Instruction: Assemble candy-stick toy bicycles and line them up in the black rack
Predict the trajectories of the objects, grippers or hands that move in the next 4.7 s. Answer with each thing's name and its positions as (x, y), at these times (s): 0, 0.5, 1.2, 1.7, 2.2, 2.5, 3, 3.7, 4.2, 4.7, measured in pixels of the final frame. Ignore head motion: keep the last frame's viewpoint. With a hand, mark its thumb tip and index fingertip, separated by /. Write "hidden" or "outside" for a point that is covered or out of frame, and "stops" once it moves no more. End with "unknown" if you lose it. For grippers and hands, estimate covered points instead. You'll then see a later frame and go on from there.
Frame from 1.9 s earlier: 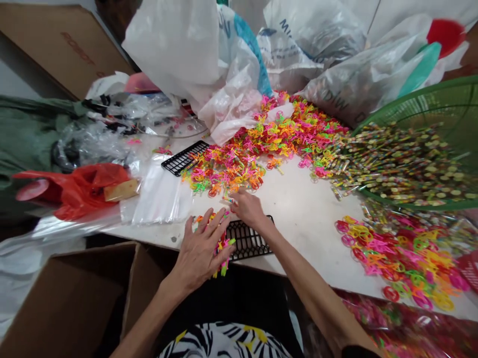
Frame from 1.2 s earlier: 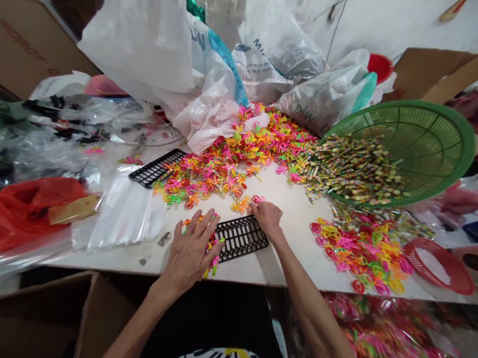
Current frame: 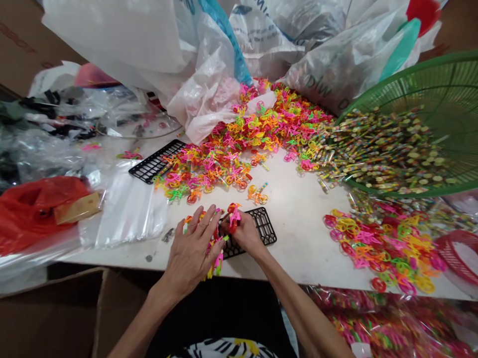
pink toy bicycle with red wheels: (234, 217) (226, 227) hidden hidden hidden hidden hidden hidden hidden hidden
orange toy bicycle with yellow wheels: (257, 195) (257, 195) (240, 230) (234, 249) (222, 248) stops
orange toy bicycle with red and yellow wheels: hidden hidden hidden hidden hidden hidden (248, 170) (261, 162) (243, 204) (234, 207)
left hand: (220, 239)/(223, 213) (223, 240)/(228, 215) (222, 239)/(227, 216) (225, 241)/(229, 216) (204, 259)/(206, 230) (210, 250)/(211, 223) (217, 238)/(219, 212) (220, 234)/(222, 209) (219, 226)/(226, 205) (222, 226)/(226, 203)
right hand: (228, 224)/(227, 224) (234, 217)/(229, 216) (236, 245)/(236, 243) (231, 248)/(229, 255) (230, 217)/(225, 210) (255, 203)/(251, 203) (246, 177)/(247, 171) (270, 175)/(270, 174) (233, 216)/(234, 216) (228, 212)/(230, 214)

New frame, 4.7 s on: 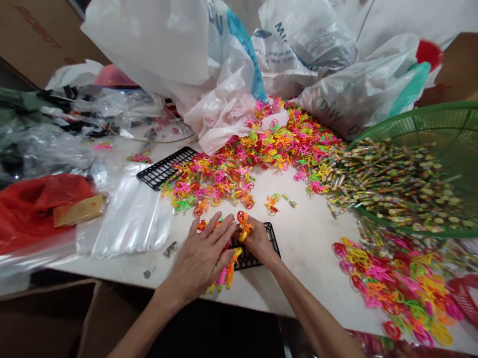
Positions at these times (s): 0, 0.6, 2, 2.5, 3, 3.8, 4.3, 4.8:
orange toy bicycle with red and yellow wheels: (243, 225) (251, 243) (227, 274) (227, 274) (227, 274) hidden hidden hidden
orange toy bicycle with red wheels: hidden (241, 201) (249, 199) (270, 201) (295, 215) stops
pink toy bicycle with red wheels: hidden hidden hidden hidden (262, 198) (250, 263) (232, 275) hidden
orange toy bicycle with candy stick: hidden hidden hidden hidden hidden (246, 201) (246, 201) (246, 215)
left hand: (233, 248)/(240, 224) (239, 255)/(245, 226) (240, 252)/(242, 225) (240, 254)/(243, 227) (239, 250)/(243, 225) (236, 248)/(242, 227) (237, 265)/(241, 236) (230, 263)/(237, 238)
right hand: (236, 230)/(238, 232) (256, 241)/(252, 242) (248, 199)/(249, 195) (275, 206)/(277, 202) (269, 202)/(271, 202) (240, 259)/(240, 263) (248, 238)/(245, 242) (245, 230)/(249, 225)

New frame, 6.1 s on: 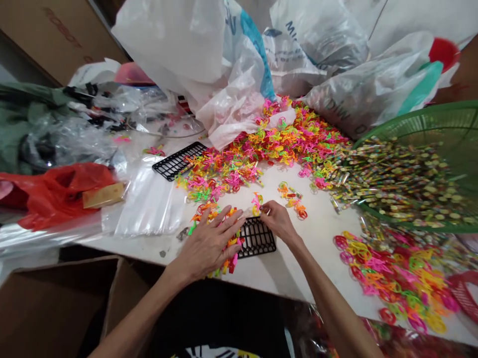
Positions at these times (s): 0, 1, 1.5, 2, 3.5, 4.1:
pink toy bicycle with yellow wheels: (257, 204) (246, 236) (239, 258) (239, 258) hidden hidden
pink toy bicycle with candy stick: hidden hidden hidden hidden (246, 188) (240, 219)
left hand: (240, 244)/(248, 220) (238, 240)/(247, 223) (243, 243)/(252, 225) (237, 243)/(249, 225) (238, 244)/(233, 239) (231, 246)/(229, 243)

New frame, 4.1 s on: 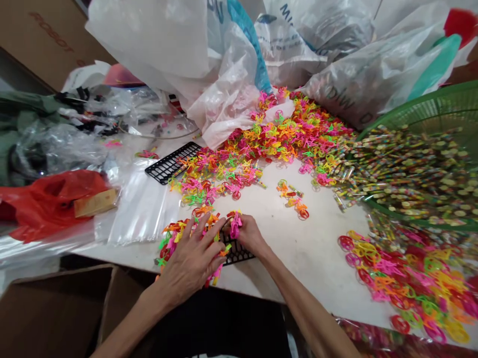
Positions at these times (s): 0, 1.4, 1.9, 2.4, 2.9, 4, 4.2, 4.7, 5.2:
green toy bicycle: hidden hidden (278, 193) (248, 234) (229, 260) (212, 276) stops
pink toy bicycle with red wheels: hidden (256, 200) (259, 201) (259, 201) (259, 201) (267, 206) (266, 208) (266, 214) (262, 213)
left hand: (223, 255)/(222, 250) (233, 255)/(233, 240) (232, 249)/(234, 238) (221, 256)/(225, 242) (217, 249)/(224, 241) (218, 251)/(226, 230) stops
right hand: (228, 227)/(229, 228) (273, 197)/(273, 194) (280, 204)/(279, 206) (253, 245)/(254, 244) (230, 260)/(225, 265) (289, 198)/(283, 196) (299, 196)/(292, 196) (290, 220)/(282, 212) (278, 225)/(271, 223)

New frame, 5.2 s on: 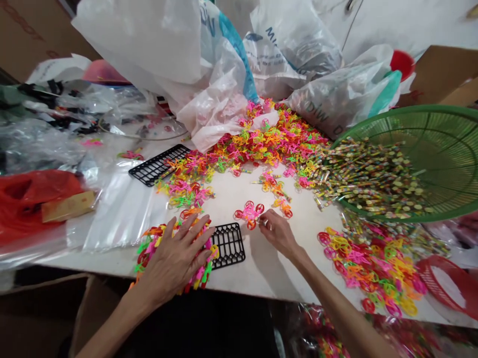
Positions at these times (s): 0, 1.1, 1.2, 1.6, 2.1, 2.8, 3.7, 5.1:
pink toy bicycle with red wheels: (250, 214) (216, 233) (213, 225) hidden hidden hidden hidden hidden
bunch of colourful toy bicycles: (187, 193) (187, 193) (187, 193) (179, 190) (249, 188) (263, 211) stops
left hand: (210, 249)/(217, 230) (211, 251)/(217, 228) (212, 255)/(221, 230) (200, 270)/(210, 242) (205, 248)/(214, 226) (209, 245)/(219, 226) (208, 245)/(218, 226) (218, 241)/(223, 226)
right hand: (265, 224)/(259, 222) (215, 234)/(213, 235) (217, 231)/(214, 231) (179, 214)/(170, 194) (254, 201)/(244, 195) (267, 240)/(263, 239) (241, 253)/(241, 249) unknown

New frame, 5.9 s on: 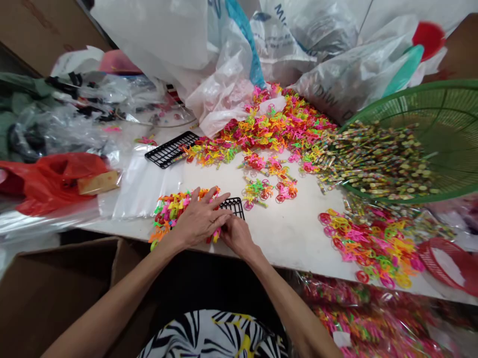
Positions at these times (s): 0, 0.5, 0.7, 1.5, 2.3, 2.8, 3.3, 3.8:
green toy bicycle with candy stick: hidden hidden hidden (266, 174) (268, 183) (270, 189) (275, 182) (260, 194)
left hand: (226, 217)/(232, 213) (226, 218)/(229, 214) (225, 216)/(228, 200) stops
right hand: (220, 227)/(218, 223) (228, 223)/(225, 221) (263, 204)/(258, 204) (244, 214)/(245, 215) (253, 178)/(251, 175) (277, 205)/(273, 203) (274, 193)/(277, 195) (253, 208)/(258, 207)

